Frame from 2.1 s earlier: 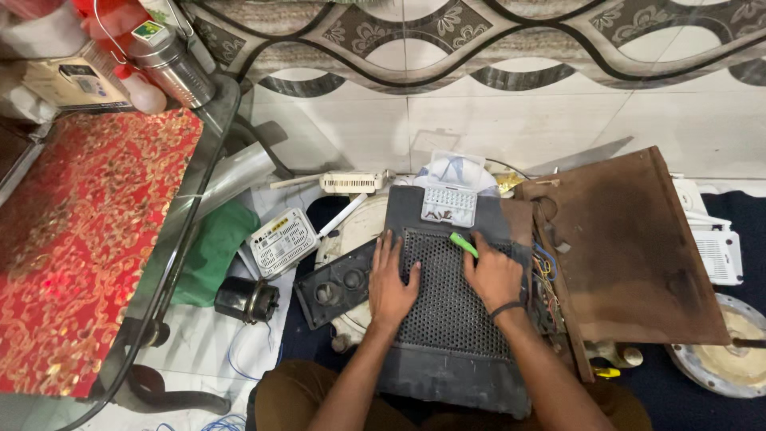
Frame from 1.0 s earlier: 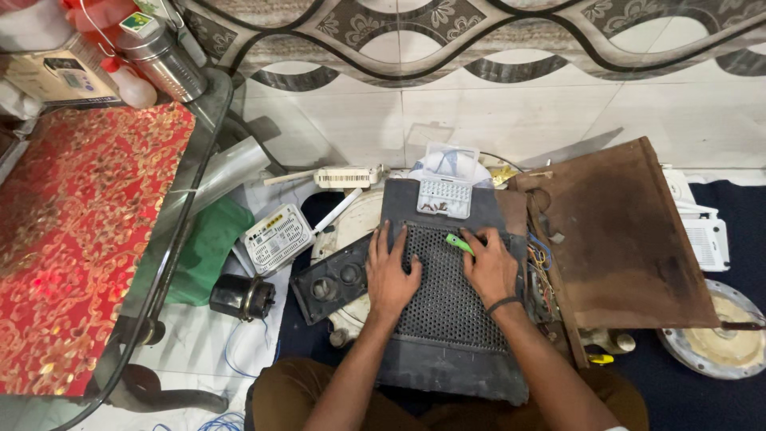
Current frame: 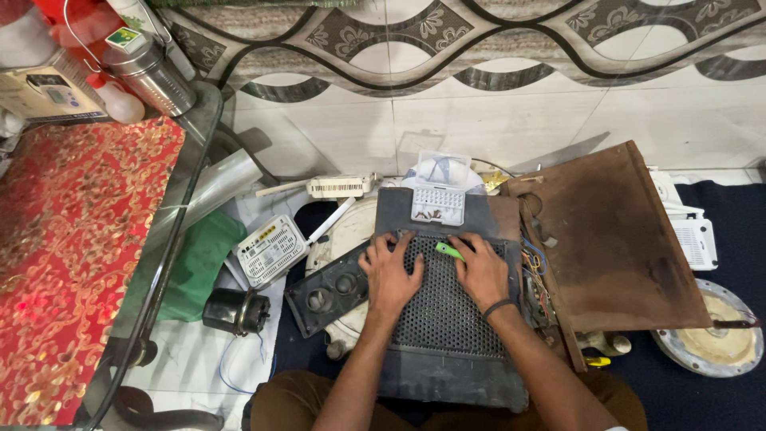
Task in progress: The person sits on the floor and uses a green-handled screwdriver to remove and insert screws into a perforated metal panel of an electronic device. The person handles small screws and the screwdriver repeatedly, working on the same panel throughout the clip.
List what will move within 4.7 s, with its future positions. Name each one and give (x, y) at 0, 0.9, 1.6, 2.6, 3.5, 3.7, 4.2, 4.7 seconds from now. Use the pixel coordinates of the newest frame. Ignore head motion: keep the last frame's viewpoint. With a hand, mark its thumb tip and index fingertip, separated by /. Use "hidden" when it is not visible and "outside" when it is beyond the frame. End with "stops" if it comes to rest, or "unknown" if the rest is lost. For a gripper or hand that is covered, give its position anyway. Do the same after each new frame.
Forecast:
green-handled screwdriver: (452, 253) (445, 243) stops
left hand: (419, 258)/(409, 233) (419, 257)/(406, 233) (415, 256)/(405, 234) (395, 245)/(372, 226) (397, 247)/(373, 227) (386, 250)/(375, 232) (375, 252)/(373, 230) (386, 249)/(373, 230)
right hand: (459, 259)/(452, 236) (446, 245)/(454, 232) stops

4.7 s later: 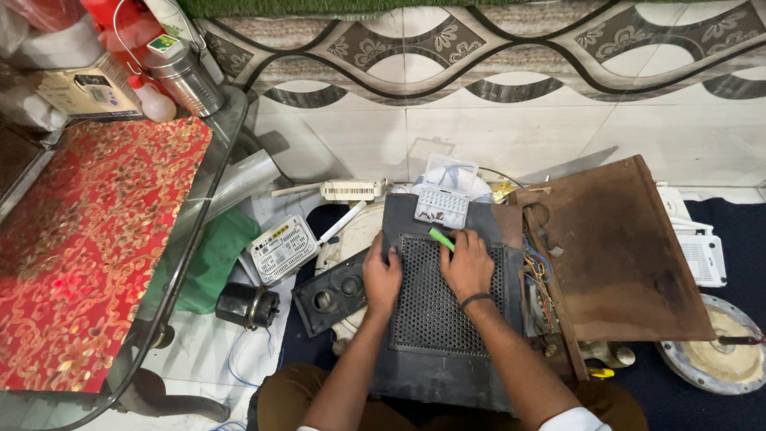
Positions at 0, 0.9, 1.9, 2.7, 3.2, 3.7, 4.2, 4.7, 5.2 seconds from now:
small dark screw: hidden hidden hidden hidden hidden (423, 220) (397, 277) (399, 283) (401, 285)
left hand: (391, 250)/(380, 231) (421, 230)/(420, 215) (425, 209)/(426, 210) (437, 209)/(436, 209) (434, 209)/(435, 209) (423, 219)/(419, 214) (392, 285)/(393, 276) (392, 292)/(395, 283) (396, 293)/(398, 284)

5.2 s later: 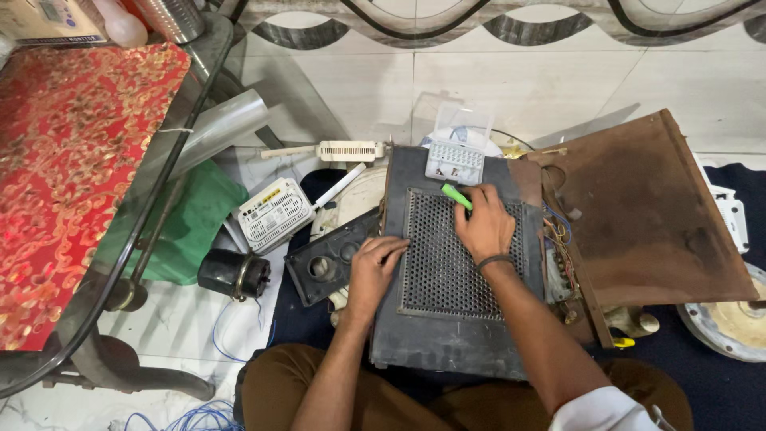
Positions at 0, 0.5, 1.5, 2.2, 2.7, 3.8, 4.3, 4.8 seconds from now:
green-handled screwdriver: (460, 198) (504, 209) (478, 231) (475, 232) (471, 234) (458, 230) (442, 226) (441, 224)
right hand: (460, 203)/(466, 193) (494, 207)/(470, 196) (481, 225)/(455, 217) (472, 225)/(452, 218) (454, 230)/(442, 226) (439, 226)/(435, 226) (421, 224)/(424, 223) (421, 224)/(423, 223)

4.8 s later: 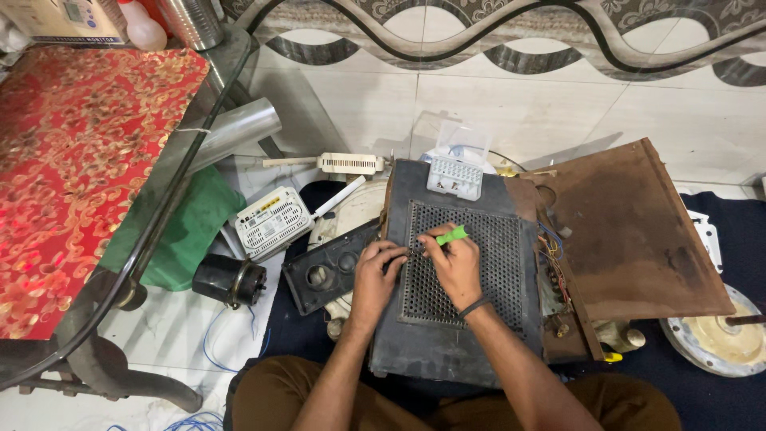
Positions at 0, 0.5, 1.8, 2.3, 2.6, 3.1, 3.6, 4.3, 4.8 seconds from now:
green-handled screwdriver: (443, 238) (439, 238) (429, 232) (429, 233) (426, 229) (420, 223) (425, 223) (427, 220) (427, 227)
right hand: (424, 237)/(426, 236) (416, 239)/(425, 236) (402, 230)/(429, 237) (401, 236)/(424, 241) (431, 235)/(426, 210) (413, 234)/(431, 224) (413, 233)/(419, 216) (428, 226)/(431, 202) (431, 240)/(424, 201)

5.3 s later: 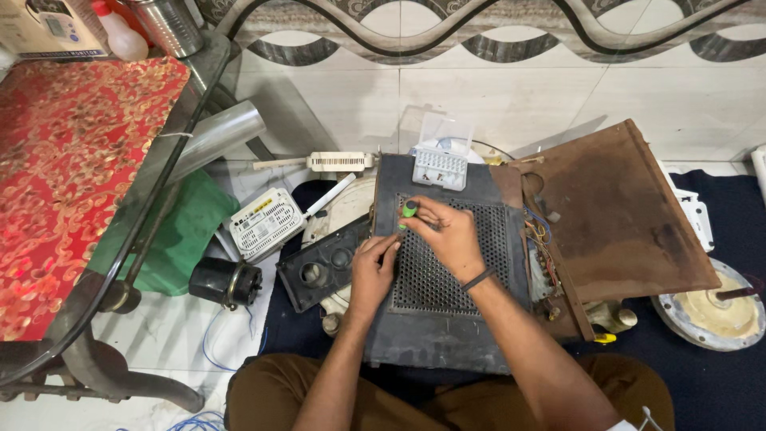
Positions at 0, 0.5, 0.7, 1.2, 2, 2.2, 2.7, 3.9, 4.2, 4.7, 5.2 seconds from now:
left hand: (397, 246)/(397, 234) (397, 244)/(397, 236) (398, 245)/(398, 235) (409, 232)/(404, 219) (403, 237)/(399, 224) (399, 244)/(398, 233) (400, 242)/(397, 238) (398, 242)/(399, 235) (396, 242)/(400, 236) (398, 242)/(400, 234) (402, 241)/(399, 236)

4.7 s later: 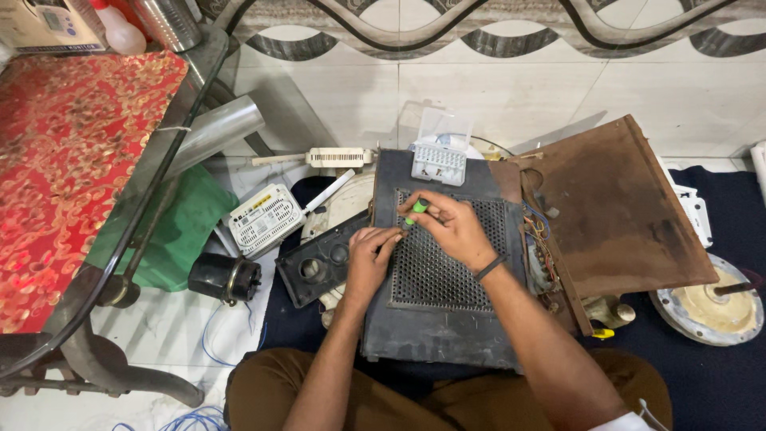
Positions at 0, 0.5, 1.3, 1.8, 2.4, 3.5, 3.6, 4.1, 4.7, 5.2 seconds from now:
green-handled screwdriver: (414, 213) (415, 215) (409, 216) (409, 217) (405, 217) (401, 222) (401, 222) (407, 216) stops
left hand: (399, 238)/(400, 230) (403, 237)/(399, 232) (400, 237)/(398, 231) (399, 237)/(397, 230) (396, 237)/(397, 230) (406, 236)/(392, 212) (411, 232)/(395, 211) (408, 225)/(403, 212) (410, 226)/(398, 221) (407, 229)/(404, 216)

